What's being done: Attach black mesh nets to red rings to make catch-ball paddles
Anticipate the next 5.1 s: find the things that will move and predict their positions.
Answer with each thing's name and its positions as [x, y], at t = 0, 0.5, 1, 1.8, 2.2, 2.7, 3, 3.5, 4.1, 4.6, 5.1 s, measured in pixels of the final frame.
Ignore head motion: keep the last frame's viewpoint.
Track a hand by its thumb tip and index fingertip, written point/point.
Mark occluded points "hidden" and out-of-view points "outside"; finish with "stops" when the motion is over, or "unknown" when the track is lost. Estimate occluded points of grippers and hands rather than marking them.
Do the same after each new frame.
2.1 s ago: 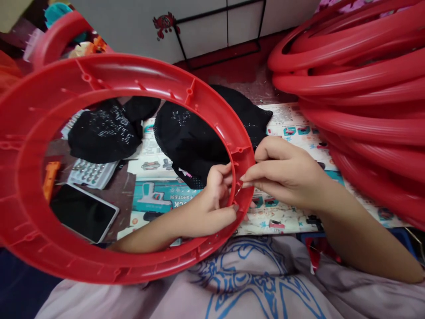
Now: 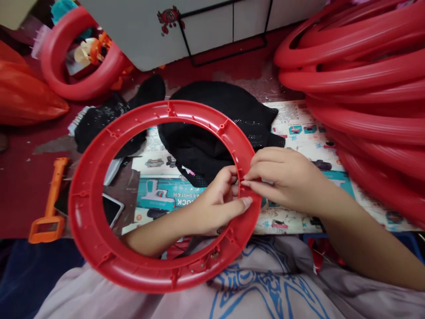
red plastic ring: [165, 195] [161, 194] [151, 189] [159, 196] [155, 194] [154, 194] [167, 198] [144, 190] [148, 196] [149, 192] [147, 188]
left hand: [253, 200]/[250, 176] [239, 212]/[243, 192] [244, 217]/[252, 185] [250, 208]/[251, 178] [247, 217]/[252, 192] [247, 228]/[254, 198] [261, 220]/[262, 183] [241, 211]/[246, 188] [257, 207]/[251, 177] [243, 216]/[247, 189] [256, 228]/[256, 190]
right hand: [247, 178]/[248, 183] [248, 174]/[246, 179] [249, 176]/[247, 181] [246, 175]/[249, 173] [249, 178]/[254, 183] [247, 184]/[257, 188] [247, 183]/[258, 186] [249, 176]/[245, 178] [245, 183]/[246, 185] [251, 182]/[253, 186] [248, 186]/[253, 191]

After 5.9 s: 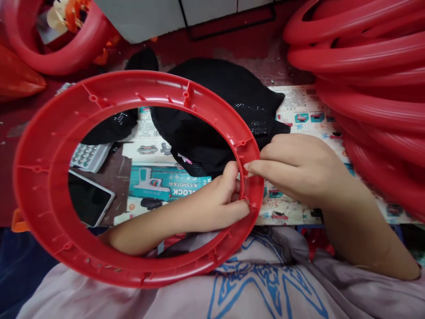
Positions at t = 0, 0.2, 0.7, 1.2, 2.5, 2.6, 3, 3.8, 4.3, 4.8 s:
red plastic ring: [139, 179] [142, 179] [140, 189] [148, 185] [144, 180] [145, 179] [144, 180] [151, 186] [149, 187] [146, 190]
thin copper light wire: hidden hidden hidden hidden [381, 255] [396, 241] [387, 231] [385, 225] [388, 243] [379, 247]
left hand: [246, 202]/[246, 184] [249, 208]/[253, 185] [248, 192]/[245, 163] [248, 215]/[255, 184] [242, 216]/[252, 181] [242, 220]/[252, 187] [243, 218]/[255, 183] [244, 220]/[252, 185] [246, 222]/[255, 187] [251, 221]/[256, 189]
right hand: [258, 166]/[256, 172] [256, 166]/[252, 169] [251, 167]/[250, 168] [253, 167]/[254, 170] [253, 170]/[249, 177] [254, 173]/[249, 180] [250, 178]/[253, 175] [250, 177]/[250, 180] [254, 185]/[255, 188] [255, 187]/[259, 192]

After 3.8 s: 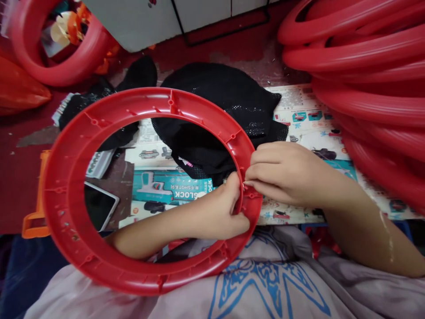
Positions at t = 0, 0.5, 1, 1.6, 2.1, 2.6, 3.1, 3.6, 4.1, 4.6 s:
red plastic ring: [154, 190] [152, 191] [149, 194] [148, 193] [151, 192] [155, 192] [163, 195] [153, 187] [143, 184] [153, 191]
thin copper light wire: [384, 222] [386, 238] [378, 243] [372, 231] [384, 226] [380, 236] [389, 239] [382, 233] [383, 219] hidden
left hand: [246, 220]/[253, 185] [247, 222]/[255, 187] [252, 222]/[256, 189] [249, 220]/[254, 188] [247, 221]/[253, 188] [246, 223]/[254, 192] [264, 205]/[257, 171] [247, 192]/[249, 167] [263, 204]/[255, 162] [243, 202]/[248, 172]
right hand: [250, 178]/[250, 181] [253, 186]/[255, 189] [255, 187]/[259, 192] [251, 186]/[258, 196] [249, 188]/[250, 188] [249, 186]/[255, 189] [251, 186]/[260, 191] [256, 164]/[253, 170] [252, 170]/[252, 177] [252, 169]/[250, 171]

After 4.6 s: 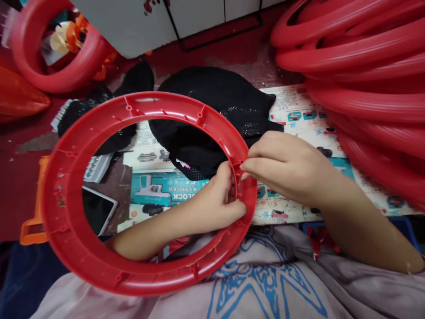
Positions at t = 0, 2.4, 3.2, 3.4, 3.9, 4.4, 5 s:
red plastic ring: [149, 193] [158, 197] [140, 199] [144, 199] [148, 200] [152, 195] [145, 197]
thin copper light wire: hidden [252, 161] [274, 178] [280, 183] [297, 196] [304, 205] [268, 167]
left hand: [241, 202]/[245, 172] [244, 196]/[236, 169] [248, 210]/[250, 184] [250, 217]/[257, 184] [250, 221]/[256, 177] [257, 198]/[255, 174] [251, 206]/[249, 180]
right hand: [247, 169]/[246, 171] [256, 172]/[252, 181] [252, 176]/[245, 180] [249, 174]/[248, 180] [248, 181]/[256, 184] [246, 183]/[257, 187] [253, 174]/[252, 184]

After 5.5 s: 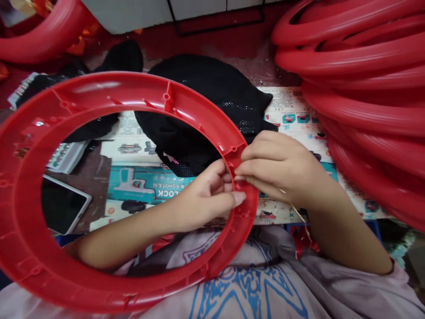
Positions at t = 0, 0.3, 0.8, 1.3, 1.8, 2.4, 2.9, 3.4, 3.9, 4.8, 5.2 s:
red plastic ring: [123, 191] [123, 195] [122, 197] [120, 195] [120, 198] [124, 201] [130, 206] [123, 206] [129, 208] [126, 208] [121, 208]
thin copper light wire: [296, 211] [318, 209] [316, 212] [324, 214] [279, 211] [305, 217] [294, 216] [311, 179] [331, 222] [335, 145] [329, 177]
left hand: [248, 199]/[244, 171] [238, 207]/[242, 177] [245, 222]/[246, 186] [246, 203]/[248, 170] [237, 203]/[243, 169] [238, 214]/[244, 185] [248, 196]/[246, 177] [238, 200]/[238, 176] [252, 205]/[245, 184] [240, 212]/[239, 193] [241, 214]/[240, 186]
right hand: [239, 173]/[239, 177] [240, 177]/[234, 182] [244, 173]/[238, 180] [244, 176]/[243, 183] [232, 183]/[232, 188] [238, 176]/[237, 181] [240, 169]/[235, 178] [240, 174]/[237, 176] [241, 168]/[237, 177] [235, 174]/[233, 178] [243, 180]/[236, 183]

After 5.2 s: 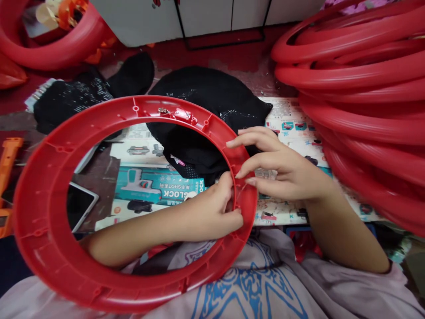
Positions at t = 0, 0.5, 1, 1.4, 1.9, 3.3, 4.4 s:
red plastic ring: [135, 203] [132, 205] [131, 208] [135, 203] [138, 202] [133, 196] [127, 194]
thin copper light wire: [325, 177] [316, 191] [307, 216] [295, 186] [300, 188] [294, 170] hidden
left hand: [244, 213]/[243, 188] [239, 206]/[241, 185] [241, 207]/[238, 191] [243, 212]/[241, 194] [243, 215]/[244, 191] [242, 207]/[240, 187] [242, 199]/[244, 173]
right hand: [248, 180]/[241, 182] [248, 178]/[246, 182] [244, 187]/[237, 190] [240, 180]/[237, 182] [242, 180]/[242, 184] [244, 178]/[240, 182] [244, 175]/[241, 178]

